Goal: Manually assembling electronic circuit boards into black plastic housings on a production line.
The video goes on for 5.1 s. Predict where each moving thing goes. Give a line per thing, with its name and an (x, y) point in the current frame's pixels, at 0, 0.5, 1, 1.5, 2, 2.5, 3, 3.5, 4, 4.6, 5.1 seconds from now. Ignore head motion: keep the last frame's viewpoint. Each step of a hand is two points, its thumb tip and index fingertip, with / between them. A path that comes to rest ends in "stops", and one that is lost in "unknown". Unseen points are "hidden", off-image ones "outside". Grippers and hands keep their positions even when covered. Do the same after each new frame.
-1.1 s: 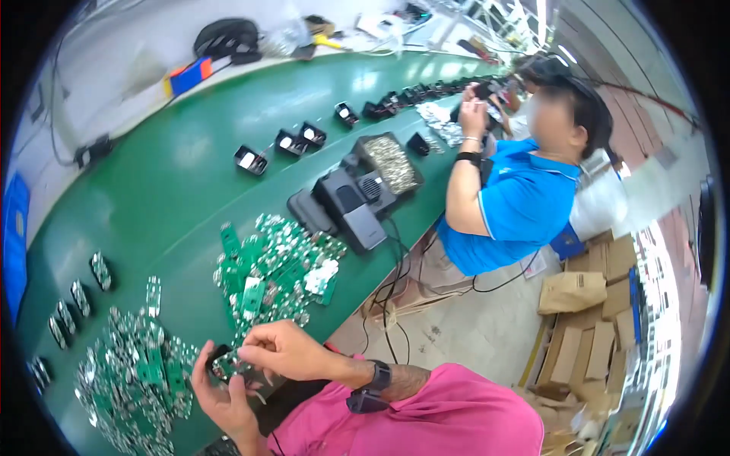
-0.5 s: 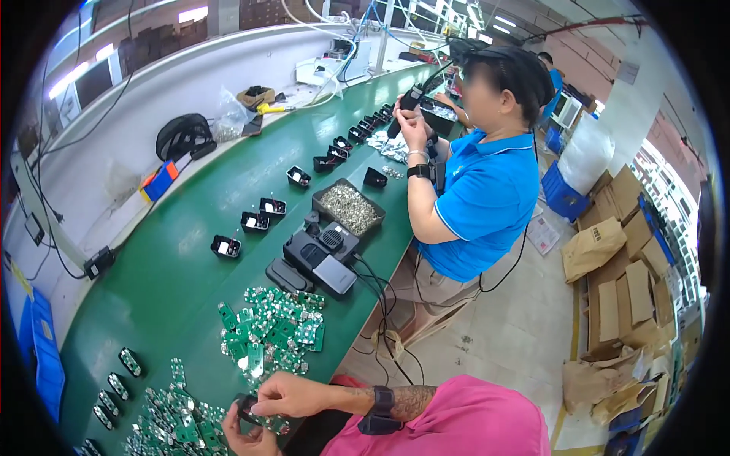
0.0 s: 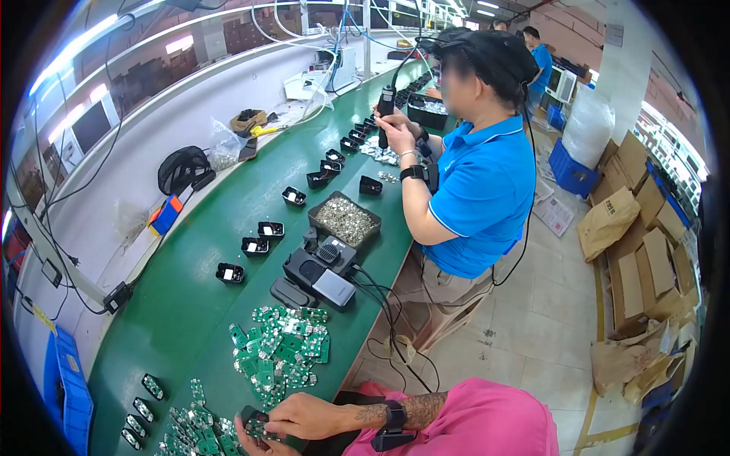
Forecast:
black plastic housing: (253, 421) (266, 421) (265, 420) (261, 419) (254, 424) (257, 421) (250, 423) (246, 423) (241, 424) (236, 437) (225, 412)
green circuit board: (262, 427) (274, 425) (273, 422) (269, 421) (266, 427) (266, 426) (254, 426) (247, 424) (243, 426) hidden hidden
left hand: (260, 427)/(236, 420) (275, 428)/(254, 415) (276, 431)/(253, 415) (265, 423)/(253, 416) (272, 428)/(248, 415) (284, 429)/(255, 410) (269, 424)/(255, 412) (261, 422)/(252, 410) (261, 424)/(249, 414) (262, 434)/(245, 431) (243, 441)/(233, 431)
right hand: (269, 429)/(285, 428) (280, 426)/(292, 430) (277, 421)/(290, 422) (276, 423)/(291, 421) (282, 425)/(292, 423) (287, 419)/(305, 420) (282, 410)/(291, 407) (274, 417)/(256, 401) (268, 417)/(249, 400) (275, 429)/(240, 423) (257, 386)/(248, 406)

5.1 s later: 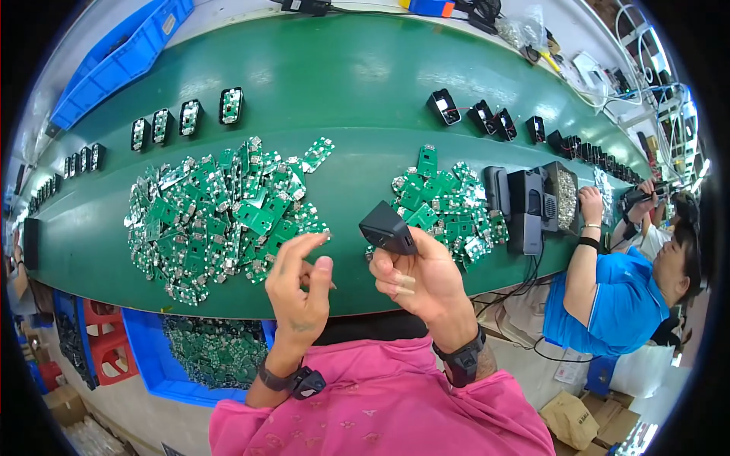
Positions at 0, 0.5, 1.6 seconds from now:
black plastic housing: (388, 230) (315, 96) (291, 96)
green circuit board: hidden (316, 94) (291, 95)
black plastic housing: (444, 108) (444, 108) (358, 252)
left hand: (319, 257)/(316, 233) (351, 276)/(349, 274) (363, 273)/(327, 213)
right hand: (405, 224)/(375, 232) (325, 96)/(329, 86) (431, 189)/(434, 149)

